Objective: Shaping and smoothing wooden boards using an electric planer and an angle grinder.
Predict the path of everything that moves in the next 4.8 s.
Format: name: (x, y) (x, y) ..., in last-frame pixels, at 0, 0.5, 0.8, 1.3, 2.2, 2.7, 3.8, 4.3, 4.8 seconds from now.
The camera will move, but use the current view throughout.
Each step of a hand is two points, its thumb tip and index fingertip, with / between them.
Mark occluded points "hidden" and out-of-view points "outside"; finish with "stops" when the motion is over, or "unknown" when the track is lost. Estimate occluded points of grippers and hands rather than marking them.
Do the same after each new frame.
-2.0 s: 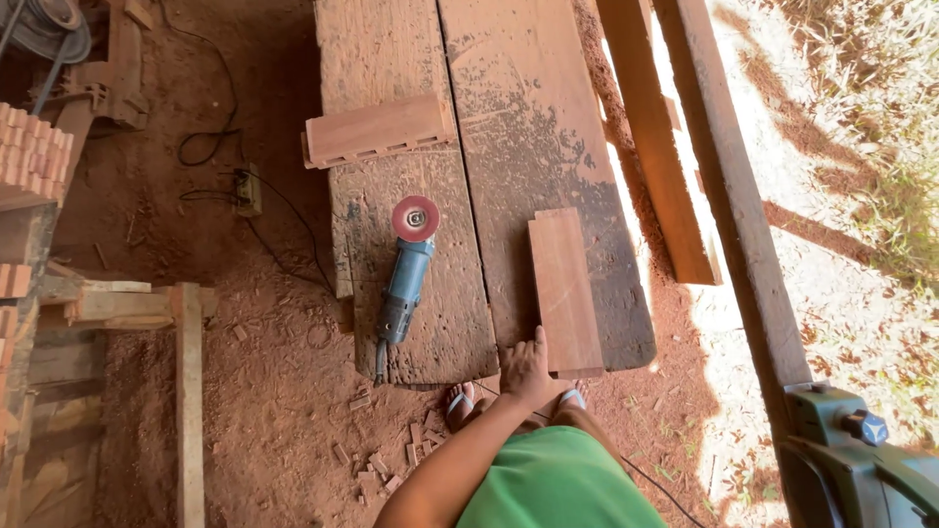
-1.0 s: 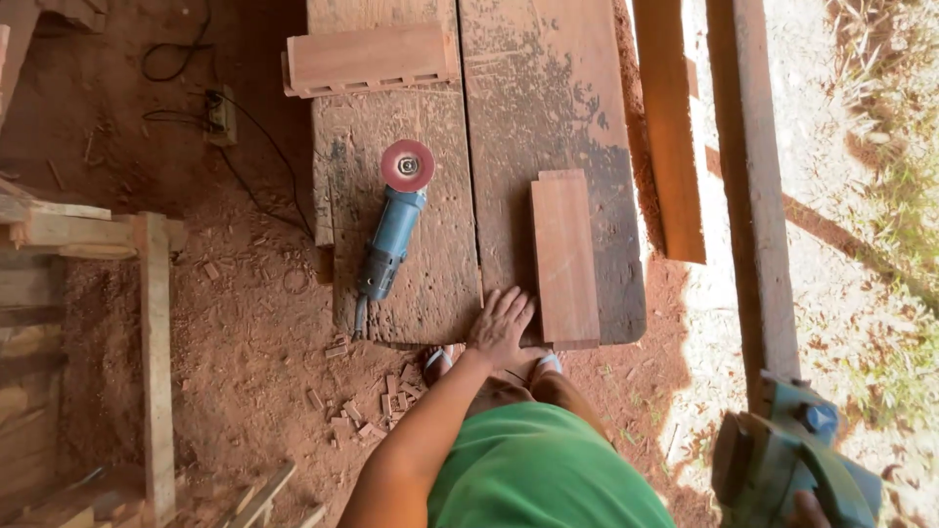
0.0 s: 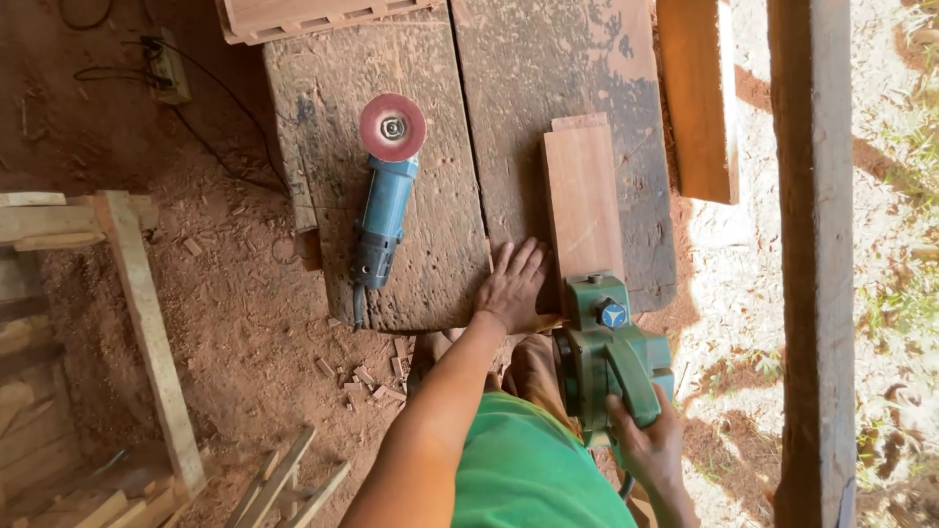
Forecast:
green electric planer: (609, 359) (611, 343) (608, 335) (608, 321) (593, 248) (583, 178) (567, 114) (631, 302) (627, 375)
left hand: (558, 317)/(543, 261) (557, 317)/(543, 263) (556, 316)/(543, 264) (547, 302)/(547, 259) (557, 322)/(546, 282) (559, 325)/(547, 282) (556, 327)/(540, 274) (560, 321)/(544, 262) (555, 321)/(535, 263)
right hand: (611, 405)/(617, 402) (608, 387)/(614, 384) (606, 376)/(613, 372) (605, 358)/(611, 356) (588, 261)/(603, 276) (578, 183)/(588, 196) (573, 105)/(580, 127) (645, 334)/(650, 324) (647, 427)/(637, 403)

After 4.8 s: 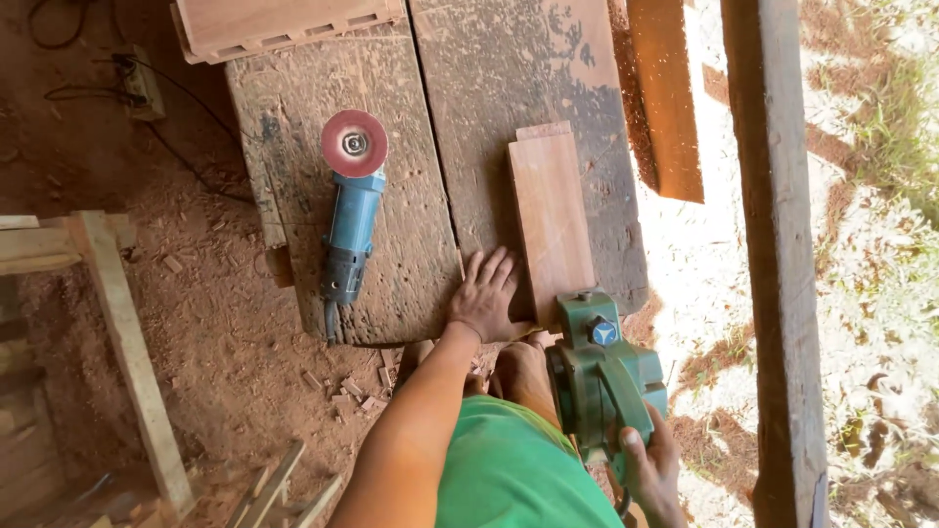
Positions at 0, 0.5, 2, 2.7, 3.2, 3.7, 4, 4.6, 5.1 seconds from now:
green electric planer: (607, 378) (605, 342) (578, 222) (567, 135) (597, 258) (604, 381) (588, 366) (577, 326) (560, 289)
left hand: (536, 324)/(515, 266) (538, 327)/(513, 266) (535, 323)/(522, 262) (535, 326)/(518, 275) (536, 324)/(521, 266) (535, 308)/(519, 254) (535, 298)/(521, 248) (532, 298)/(511, 240) (518, 301)/(507, 242)
right hand: (627, 431)/(618, 405) (622, 395)/(612, 372) (594, 235)/(585, 251) (575, 127)/(579, 148) (617, 271)/(616, 281) (617, 428)/(621, 407) (600, 416)/(601, 400) (586, 376)/(587, 355) (571, 324)/(572, 323)

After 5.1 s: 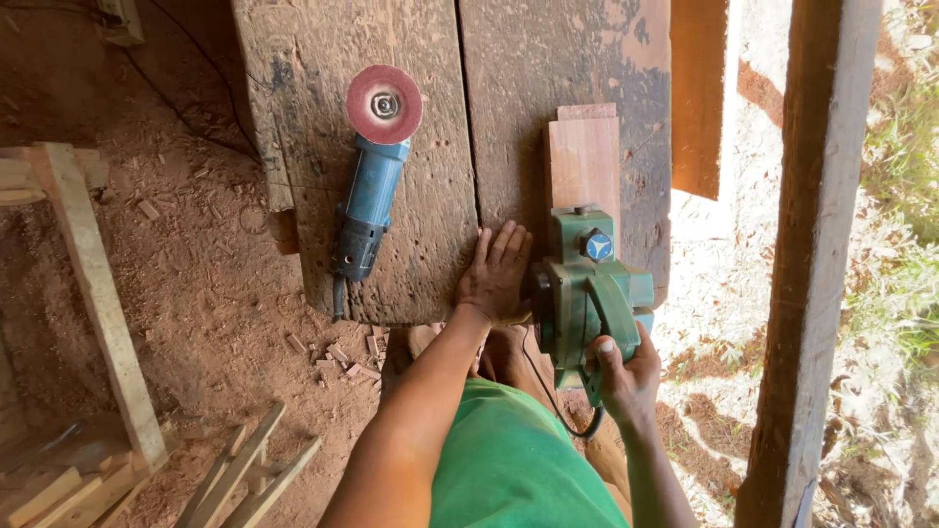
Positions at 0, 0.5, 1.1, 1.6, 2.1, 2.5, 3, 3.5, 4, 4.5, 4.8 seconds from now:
green electric planer: (591, 296) (585, 253) (584, 177) (573, 126) (608, 231) (629, 376) (595, 358) (593, 332) (589, 286) (577, 179) (573, 124)
right hand: (602, 336)/(598, 332) (599, 274)/(594, 289) (597, 181)/(595, 203) (589, 116)/(593, 145) (628, 239)/(623, 252) (640, 423)/(641, 408) (600, 407)/(597, 389) (604, 379)/(598, 359) (601, 324)/(596, 318) (595, 190)/(587, 213) (586, 124)/(586, 151)

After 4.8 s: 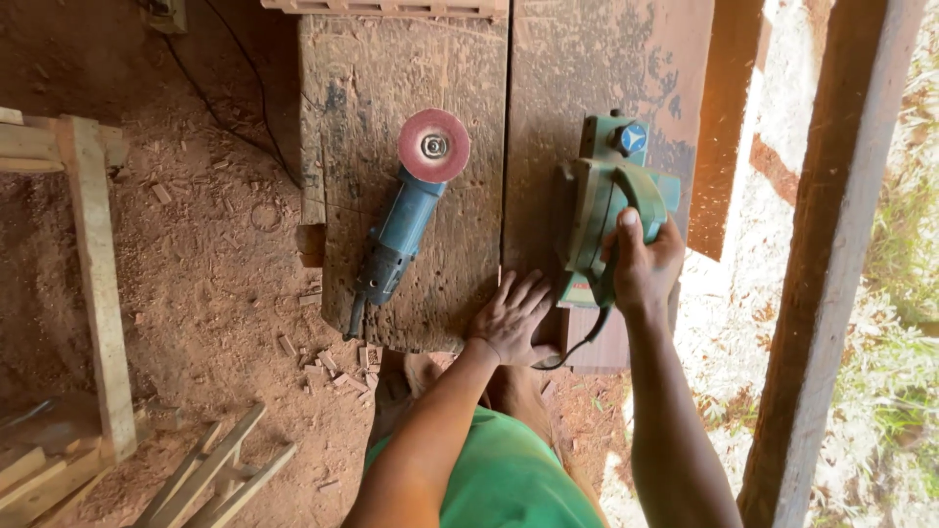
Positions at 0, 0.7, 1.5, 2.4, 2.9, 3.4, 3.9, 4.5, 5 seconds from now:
green electric planer: (616, 205) (669, 443) (623, 411) (627, 321) (636, 221) (637, 209) (601, 428) (604, 399) (610, 348)
left hand: (553, 353)/(549, 300) (556, 371)/(547, 289) (552, 349)/(549, 283) (551, 347)/(544, 280) (543, 348)/(547, 280) (546, 353)/(549, 283) (558, 364)/(551, 287) (541, 343)/(533, 286) (537, 342)/(536, 285)
right hand: (630, 209)/(624, 230) (680, 485)/(682, 478) (626, 456)/(622, 423) (628, 352)/(624, 332) (631, 227)/(626, 247) (642, 226)/(633, 238) (617, 480)/(610, 468) (613, 446)/(607, 424) (620, 384)/(610, 379)

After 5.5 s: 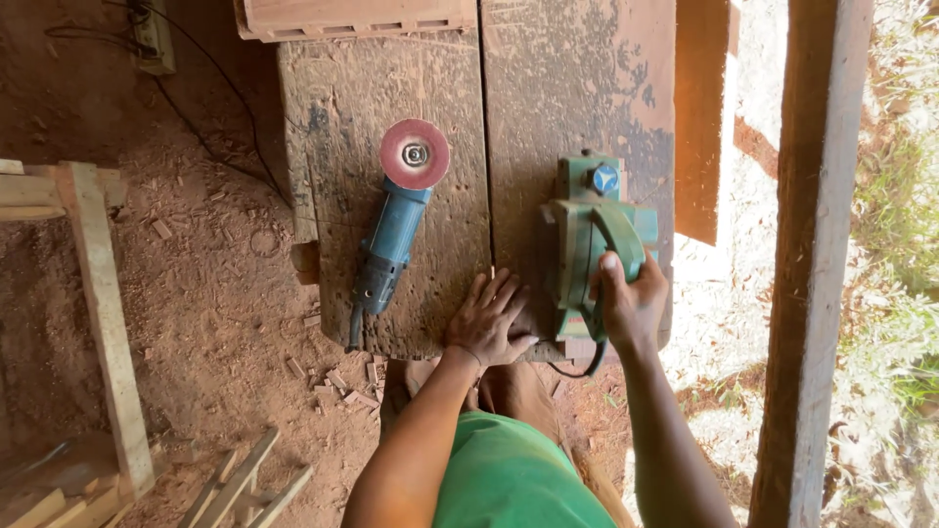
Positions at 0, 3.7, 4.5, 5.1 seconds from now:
green electric planer: (599, 242) (690, 447) (628, 404) (630, 369)
left hand: (530, 339)/(529, 287) (596, 358)/(569, 295) (565, 326)/(570, 297) (567, 332)/(569, 299)
right hand: (605, 249)/(604, 271) (698, 500)/(709, 468) (629, 466)/(631, 441) (630, 432)/(634, 410)

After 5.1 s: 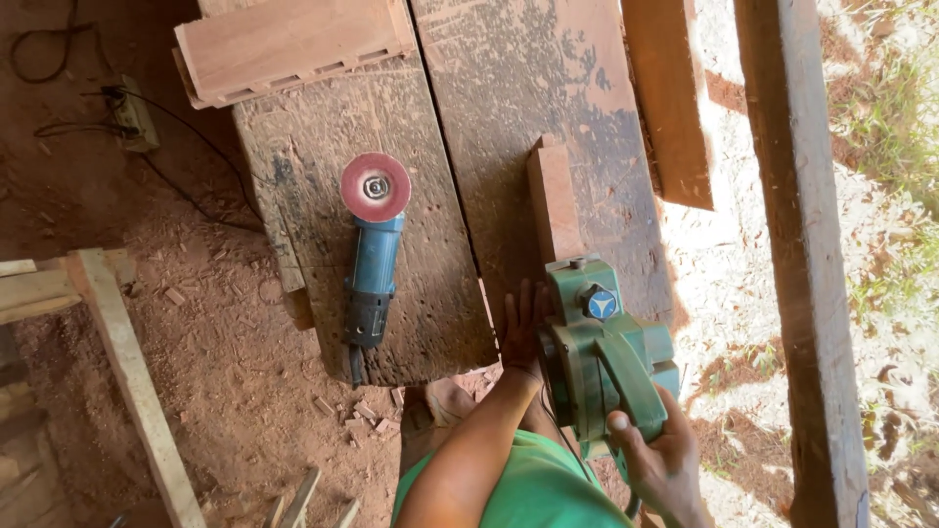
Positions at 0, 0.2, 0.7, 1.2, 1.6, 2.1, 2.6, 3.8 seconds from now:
green electric planer: (606, 356) (602, 338) (574, 222) (542, 128) (659, 322) (641, 397) (588, 376) (559, 108)
left hand: (552, 324)/(548, 291) (547, 323)/(543, 291) (573, 353)/(550, 291) (563, 335)/(540, 296) (578, 342)/(549, 297) (566, 324)/(547, 282) (545, 314)/(539, 282) (554, 333)/(542, 292)
right hand: (611, 421)/(617, 396) (608, 393)/(614, 372) (575, 244)/(583, 248) (528, 114)/(540, 125) (672, 348)/(680, 307) (653, 455)/(662, 416) (607, 419)/(609, 404) (584, 104)/(592, 112)

